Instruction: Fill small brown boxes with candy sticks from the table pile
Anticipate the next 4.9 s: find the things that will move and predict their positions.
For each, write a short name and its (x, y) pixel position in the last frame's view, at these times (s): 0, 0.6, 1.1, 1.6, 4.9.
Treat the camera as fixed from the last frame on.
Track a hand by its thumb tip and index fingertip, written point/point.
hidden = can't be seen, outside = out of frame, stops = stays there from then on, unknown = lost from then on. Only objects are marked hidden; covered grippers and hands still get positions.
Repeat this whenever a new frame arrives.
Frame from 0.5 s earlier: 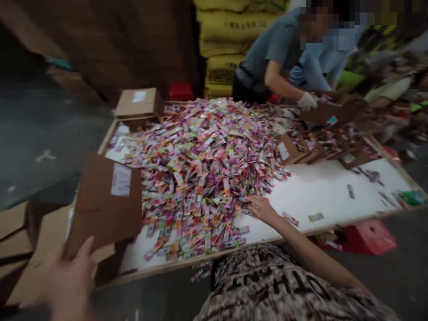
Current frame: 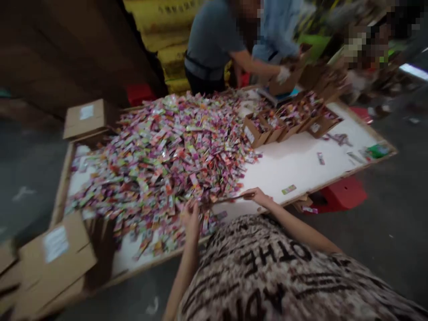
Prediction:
small brown cardboard box: (224, 200) (241, 196) (248, 198) (251, 202) (235, 183)
left hand: (195, 201)/(191, 197) (231, 207)/(223, 194) (232, 208)/(235, 199) (249, 207)/(246, 204) unknown
right hand: (241, 199)/(240, 196) (256, 185)/(254, 183) (261, 208)/(256, 195) (255, 201)/(255, 201) (223, 170)/(218, 163)

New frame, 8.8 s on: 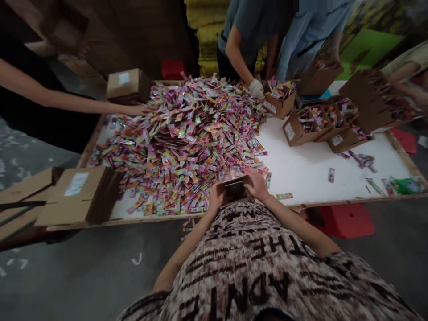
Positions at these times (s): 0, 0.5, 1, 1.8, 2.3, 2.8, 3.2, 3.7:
small brown cardboard box: (235, 188) (237, 190) (240, 188) (196, 208) (220, 181) (225, 175) (230, 168) (236, 166)
left hand: (225, 189)/(223, 182) (230, 200)/(229, 195) (234, 190)/(235, 189) (196, 207)/(190, 209) (219, 186)/(214, 187) unknown
right hand: (246, 183)/(245, 174) (241, 195)/(243, 196) (243, 191)/(243, 194) (273, 147)/(273, 149) unknown

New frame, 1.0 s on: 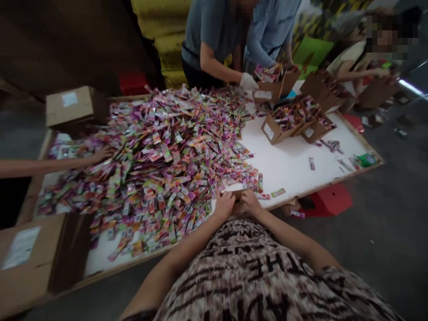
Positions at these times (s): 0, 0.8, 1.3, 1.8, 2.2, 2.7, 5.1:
small brown cardboard box: (237, 200) (203, 199) (211, 173) (217, 178) (222, 183) (227, 178) hidden
left hand: (232, 204)/(233, 203) (196, 235)/(189, 239) (216, 204)/(210, 206) unknown
right hand: (242, 203)/(242, 206) (258, 152)/(259, 154) unknown

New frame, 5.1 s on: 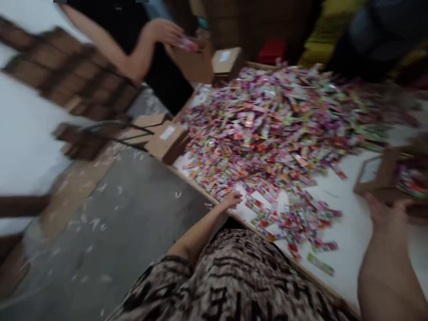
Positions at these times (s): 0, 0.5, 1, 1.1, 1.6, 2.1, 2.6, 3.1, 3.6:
small brown cardboard box: (165, 139) (165, 139) (160, 140) (158, 140) (175, 156) (239, 194) (256, 200) (247, 207) (255, 209)

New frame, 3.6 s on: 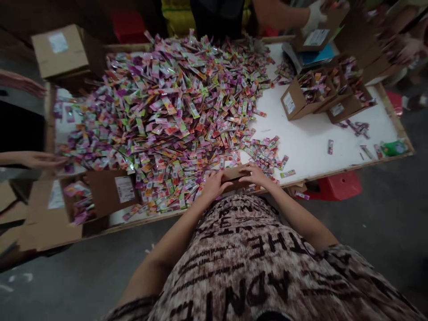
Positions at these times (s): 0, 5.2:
small brown cardboard box: (236, 177) (215, 174)
left hand: (231, 185)/(228, 180) (215, 178)/(208, 179)
right hand: (237, 181)/(238, 173) (227, 134)/(231, 131)

